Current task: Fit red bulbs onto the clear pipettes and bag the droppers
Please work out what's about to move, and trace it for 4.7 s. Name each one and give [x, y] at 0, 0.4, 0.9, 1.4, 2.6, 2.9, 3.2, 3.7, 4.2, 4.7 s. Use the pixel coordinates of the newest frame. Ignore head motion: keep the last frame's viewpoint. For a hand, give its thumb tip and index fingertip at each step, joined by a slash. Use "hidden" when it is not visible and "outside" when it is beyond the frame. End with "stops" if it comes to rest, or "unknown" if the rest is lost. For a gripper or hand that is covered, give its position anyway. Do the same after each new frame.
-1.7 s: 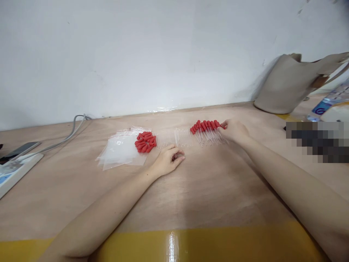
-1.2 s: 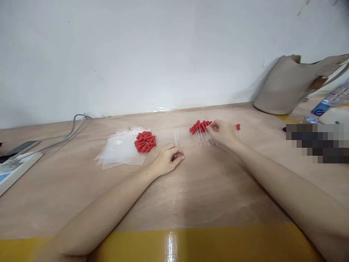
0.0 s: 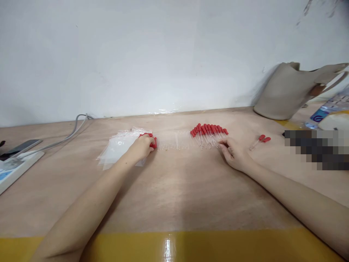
red rubber bulb: hidden [157, 136] [181, 157] [183, 158] [180, 160] [180, 158] [180, 161] [180, 157] [205, 126] [206, 127]
clear pipette: [221, 144] [217, 146] [199, 154] [196, 157] [192, 159] [192, 158] [192, 161] [191, 157] [212, 134] [211, 137]
left hand: [151, 147]/[153, 148] [159, 139]/[159, 139] [187, 160]/[186, 159] [188, 161]/[186, 160] [185, 162]/[186, 161] [185, 162]/[185, 161] [187, 165]/[186, 163] [185, 160]/[185, 158] [180, 158]/[180, 149] [180, 158]/[181, 151]
right hand: [221, 147]/[218, 145] [218, 148]/[212, 145] [204, 156]/[199, 155] [202, 160]/[195, 158] [195, 159]/[192, 161] [198, 159]/[196, 161] [196, 161]/[197, 164] [194, 158]/[195, 163] [204, 130]/[206, 136] [199, 134]/[207, 139]

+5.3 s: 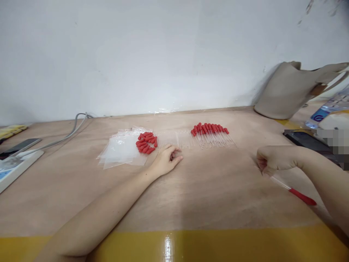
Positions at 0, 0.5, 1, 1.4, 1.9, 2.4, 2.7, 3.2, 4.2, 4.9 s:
clear dropper with red bulb: [289, 188] [232, 126] [230, 137] [232, 142] [232, 142] hidden hidden hidden hidden hidden
clear dropper with red bulb: hidden hidden hidden [292, 162] [244, 134] [232, 139] stops
red rubber bulb: hidden hidden hidden hidden hidden hidden hidden hidden [153, 139] [178, 152]
clear pipette: hidden hidden hidden hidden hidden hidden hidden [189, 141] [192, 155] [190, 151]
left hand: [181, 157]/[182, 153] [181, 158]/[182, 154] [182, 158]/[182, 155] [182, 158]/[182, 155] [182, 158]/[182, 156] [182, 158]/[182, 155] [182, 158]/[182, 155] [183, 158]/[183, 156] [156, 140]/[152, 142] [180, 154]/[182, 152]
right hand: [265, 174]/[265, 173] [232, 128]/[231, 127] [234, 141]/[230, 142] [278, 161]/[277, 154] [245, 131]/[243, 132] [237, 137]/[227, 136] [210, 139]/[208, 140] [188, 138]/[187, 137] [201, 155]/[194, 155] [199, 152]/[195, 154]

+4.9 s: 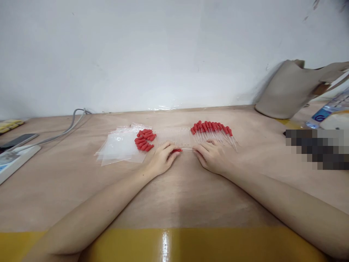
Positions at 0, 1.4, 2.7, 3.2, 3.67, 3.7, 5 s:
red rubber bulb: [177, 150] [177, 152] [177, 154] [218, 118] [228, 129] [228, 128] hidden
clear pipette: [189, 149] [188, 152] [187, 153] [226, 126] [235, 142] [235, 142] hidden
left hand: [179, 152]/[181, 150] [181, 155]/[182, 154] [183, 156]/[185, 153] [180, 155]/[179, 139] [180, 155]/[179, 140] [180, 155]/[179, 140] [151, 145]/[149, 146]
right hand: [198, 150]/[195, 152] [194, 152]/[191, 154] [190, 153]/[192, 157] [223, 127]/[227, 132] [222, 131]/[228, 136] [222, 130]/[229, 136] [194, 133]/[193, 132]

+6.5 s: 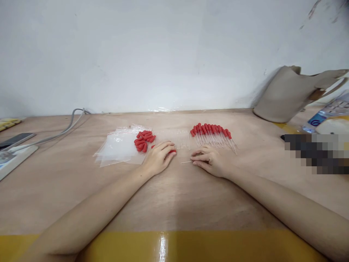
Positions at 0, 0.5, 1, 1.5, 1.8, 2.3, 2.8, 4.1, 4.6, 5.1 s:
red rubber bulb: [173, 151] [178, 154] [177, 150] [180, 157] [180, 156] [180, 156] [180, 158] [226, 130] hidden hidden
clear pipette: [189, 162] [189, 155] [189, 152] [190, 157] [190, 155] [190, 156] [189, 158] [233, 143] hidden hidden
left hand: [175, 153]/[177, 151] [178, 155]/[182, 152] [180, 153]/[182, 149] [182, 159]/[185, 158] [182, 157]/[186, 154] [183, 158]/[187, 154] [184, 160]/[187, 157] [180, 157]/[183, 151] [163, 146]/[159, 142] [158, 145]/[156, 144]
right hand: [195, 162]/[190, 162] [198, 156]/[194, 156] [195, 156]/[194, 157] [198, 155]/[194, 157] [196, 155]/[195, 156] [197, 156]/[191, 157] [194, 158]/[190, 161] [218, 133]/[226, 137] [197, 141]/[199, 144] [192, 140]/[190, 140]

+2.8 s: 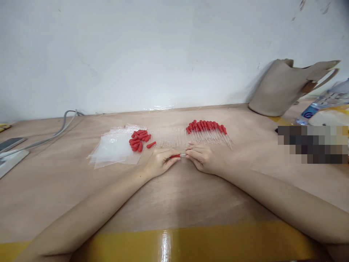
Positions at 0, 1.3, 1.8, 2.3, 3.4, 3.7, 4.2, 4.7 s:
red rubber bulb: [176, 156] [221, 126] hidden hidden hidden hidden hidden hidden
clear pipette: [184, 156] [228, 139] hidden hidden hidden hidden hidden hidden
red rubber bulb: [151, 145] [151, 145] [151, 145] [153, 144] [170, 149] [170, 151] [175, 156] [172, 152]
clear pipette: hidden hidden hidden [184, 137] [184, 150] [183, 151] [185, 155] [186, 150]
left hand: [180, 158]/[182, 155] [175, 155]/[178, 149] [158, 145]/[154, 141] [154, 145]/[151, 144] [175, 151]/[176, 150] [176, 152]/[177, 151] [177, 158]/[180, 158] [178, 157]/[180, 152]
right hand: [189, 156]/[185, 159] [214, 129]/[221, 133] [193, 138]/[195, 141] [187, 138]/[186, 138] [189, 153]/[187, 153] [188, 154]/[186, 155] [189, 154]/[185, 156] [191, 151]/[189, 152]

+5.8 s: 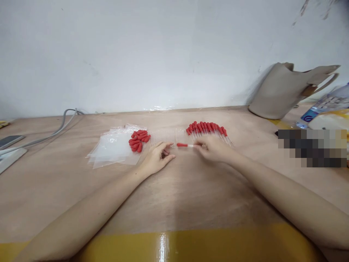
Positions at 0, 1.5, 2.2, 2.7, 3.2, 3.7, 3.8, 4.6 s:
red rubber bulb: [182, 145] hidden [224, 130] hidden hidden hidden hidden hidden
clear pipette: [195, 146] hidden [230, 141] hidden hidden hidden hidden hidden
red rubber bulb: hidden hidden hidden hidden [146, 137] [177, 152] [178, 157] [177, 152]
clear pipette: hidden hidden hidden hidden [183, 138] [199, 142] [196, 146] [189, 152]
left hand: [175, 156]/[175, 146] [175, 156]/[177, 154] [175, 156]/[176, 155] [156, 141]/[155, 142] [148, 139]/[146, 140] [171, 152]/[171, 152] [175, 157]/[175, 158] [180, 154]/[180, 155]

